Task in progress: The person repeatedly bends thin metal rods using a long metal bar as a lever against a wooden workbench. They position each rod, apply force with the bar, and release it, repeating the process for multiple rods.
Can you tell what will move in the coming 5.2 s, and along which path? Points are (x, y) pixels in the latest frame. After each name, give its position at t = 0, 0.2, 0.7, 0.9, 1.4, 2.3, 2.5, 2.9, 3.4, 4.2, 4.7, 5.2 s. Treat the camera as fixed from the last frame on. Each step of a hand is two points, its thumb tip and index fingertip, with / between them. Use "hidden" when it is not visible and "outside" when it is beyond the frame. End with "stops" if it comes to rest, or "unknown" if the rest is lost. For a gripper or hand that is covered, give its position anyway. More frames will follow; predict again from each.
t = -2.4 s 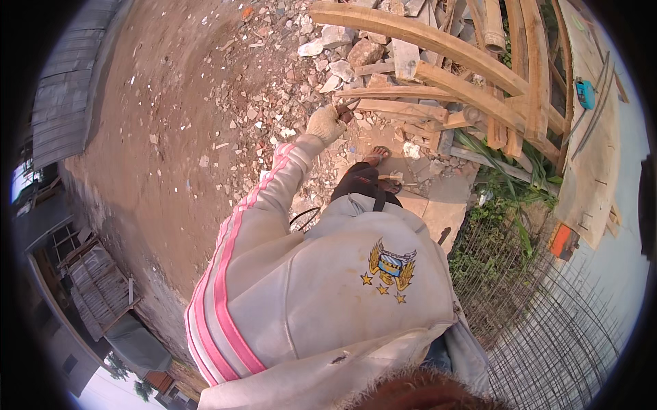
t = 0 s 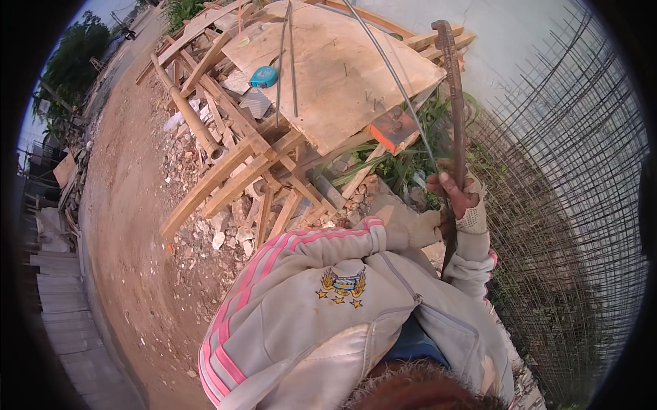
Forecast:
long rusty metal bending bar: (459, 154) (461, 166) (455, 164) (449, 156) (447, 144) (448, 145) (450, 144) (483, 192) (479, 163) (475, 165) (480, 160) (454, 210)
thin metal rod: (396, 80) (391, 100) (398, 114) (397, 118) (386, 96) (393, 106) (397, 116) (408, 140) (402, 133) (399, 132) (408, 139) (373, 144)
left hand: (449, 229)/(453, 222) (429, 239)/(434, 231) (362, 124)/(365, 119) (342, 88)/(341, 86) (355, 66)/(353, 56) (362, 63)/(355, 59) (360, 58)/(351, 57) (350, 58)/(340, 60) (349, 57)/(337, 62) (346, 45)/(336, 57) (449, 240)/(456, 252) (330, 213)/(340, 218)
right hand: (446, 171)/(444, 162) (443, 183)/(445, 185) (441, 184)/(445, 187) (441, 185)/(445, 187) (433, 170)/(440, 175) (431, 168)/(436, 175) (438, 165)/(445, 171) (493, 207)/(495, 216) (494, 163)/(507, 173) (485, 165)/(495, 176) (496, 170)/(501, 162) (449, 218)/(466, 229)

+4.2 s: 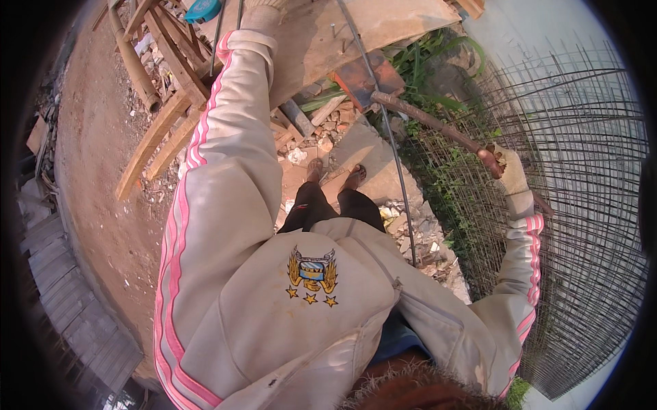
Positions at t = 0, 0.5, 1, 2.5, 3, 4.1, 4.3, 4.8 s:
long rusty metal bending bar: (467, 143) (474, 135) (427, 196) (358, 193) (372, 197) (500, 161) (470, 166) (446, 194)
thin metal rod: (376, 87) (386, 98) (327, 116) (336, 91) (381, 88) outside outside (368, 60)
left hand: outside (413, 234)/(418, 246) (276, 185)/(289, 188) (230, 111)/(235, 101) (257, 128)/(266, 127) (148, 136)/(163, 130) (197, 128)/(202, 122) (240, 126)/(241, 118)
right hand: (480, 152)/(488, 163) (491, 155)/(499, 147) (418, 207)/(437, 217) (349, 199)/(362, 215) (354, 203)/(363, 214) (467, 172)/(470, 159) (440, 177)/(443, 174) (429, 210)/(439, 207)

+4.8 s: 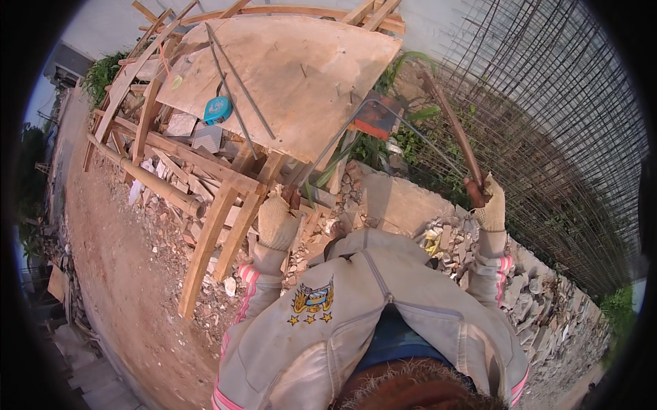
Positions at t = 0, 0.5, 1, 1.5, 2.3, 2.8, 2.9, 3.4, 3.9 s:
long rusty metal bending bar: (471, 162) (476, 164) (477, 162) (463, 137) (463, 144) (472, 148) (474, 142) (462, 113) (462, 119)
thin metal rod: (371, 100) (370, 106) (372, 107) (349, 93) stops
left hand: (297, 195)/(295, 189) (296, 207)/(294, 198) (287, 196)/(290, 187) (284, 188)/(280, 181) (331, 108)/(327, 97) (325, 109)/(318, 97) (325, 109)/(317, 98) stops
right hand: (468, 180)/(473, 176) (470, 184)/(476, 185) (471, 185)/(478, 189) (459, 156)/(465, 157) (463, 162)/(469, 162) (487, 154)/(495, 166) (486, 145)/(495, 156) (473, 112)/(487, 117) (472, 117)/(485, 120)

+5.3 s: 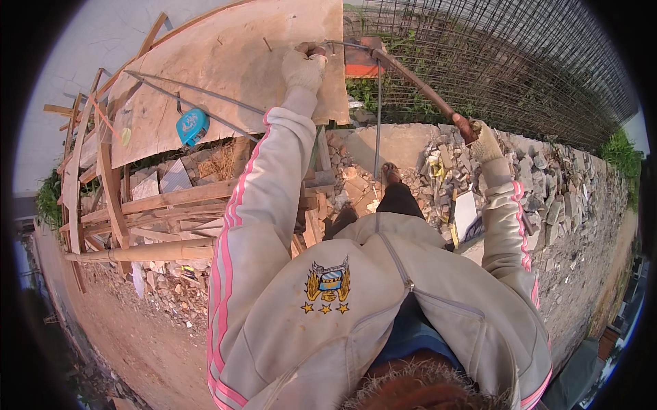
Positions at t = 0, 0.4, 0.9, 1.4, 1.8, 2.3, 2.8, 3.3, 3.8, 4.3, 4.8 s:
long rusty metal bending bar: (450, 112) (453, 114) (447, 119) (447, 124) (447, 115) (413, 89) (426, 56) (409, 47) (399, 46) (447, 51) (434, 42)
thin metal rod: (344, 44) (346, 44) (342, 45) (338, 44) (333, 41) outside (283, 7) (290, 40) (281, 44) (282, 53) (286, 53)
left hand: (325, 51)/(321, 48) (398, 164)/(382, 143) (384, 174)/(362, 155) (379, 121)/(372, 114) (375, 101)/(364, 92) (319, 19)/(325, 29) (267, 53)/(273, 56) (271, 84)/(261, 81) (262, 80)/(250, 73) (259, 76)/(244, 70) (258, 77)/(240, 70)
right hand: (454, 116)/(465, 137) (455, 117)/(469, 140) (448, 122)/(460, 140) (448, 127)/(458, 140) (445, 124)/(453, 130) (401, 104)/(396, 100) (416, 78)/(421, 82) (408, 61)/(414, 63) (397, 64)/(402, 67) (459, 57)/(465, 63) (445, 41)/(453, 43)

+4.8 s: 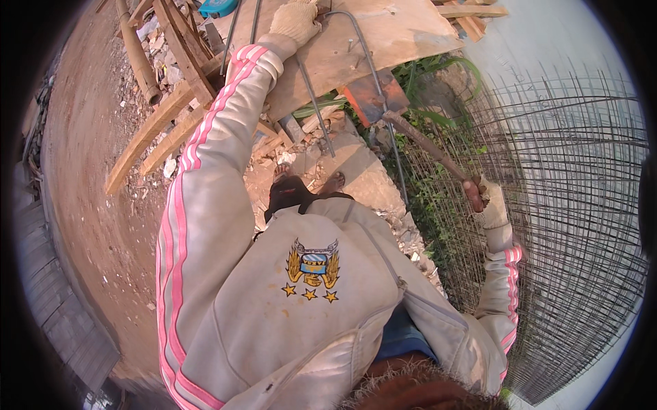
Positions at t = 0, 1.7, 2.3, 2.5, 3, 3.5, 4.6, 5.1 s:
long rusty metal bending bar: (458, 171) (409, 207) (406, 214) (405, 216) (373, 215) (359, 212) (410, 150) (426, 112)
thin metal rod: (357, 29) (371, 42) (369, 47) (375, 48) (384, 49) (389, 52) (355, 48) (350, 60)
left hand: (313, 20)/(312, 1) (336, 21)/outside (348, 30)/(348, 5) (350, 35)/(352, 12) (364, 40)/(361, 19) (367, 38)/(365, 16) outside (296, 52)/(310, 51)
right hand: (465, 183)/(471, 194) (406, 218)/(406, 228) (403, 222)/(397, 240) (398, 228)/(397, 247) (364, 219)/(370, 240) (348, 217)/(359, 235) (380, 145)/(382, 155) (399, 117)/(400, 120)

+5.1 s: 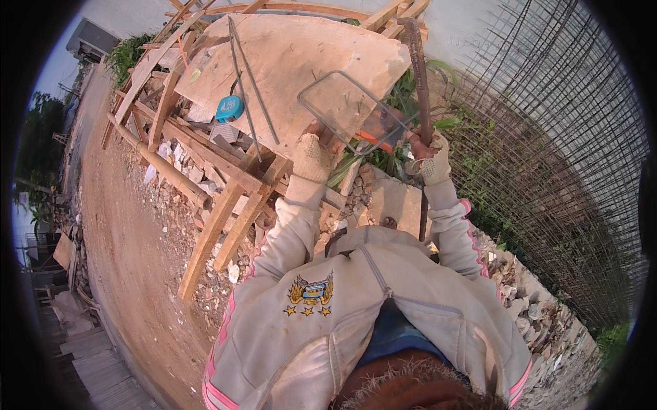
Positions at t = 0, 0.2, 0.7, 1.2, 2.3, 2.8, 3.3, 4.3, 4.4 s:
long rusty metal bending bar: (425, 118) (424, 116) (420, 120) (415, 124) (478, 137) (474, 138) (474, 155) (411, 229) (412, 228)
thin metal rod: (351, 111) (345, 114) (346, 116) (353, 118) hidden hidden hidden (366, 107) (366, 106)
left hand: (310, 123)/(318, 119) (332, 136)/(324, 127) (326, 140)/(319, 134) (308, 96)/(302, 86) unknown
right hand: (409, 133)/(411, 136) (407, 136)/(410, 138) (401, 138)/(406, 139) (411, 141)/(416, 143) (487, 140)/(504, 142) (482, 141)/(497, 142) (481, 161)/(492, 165) (407, 232)/(415, 239) (405, 242)/(410, 243)

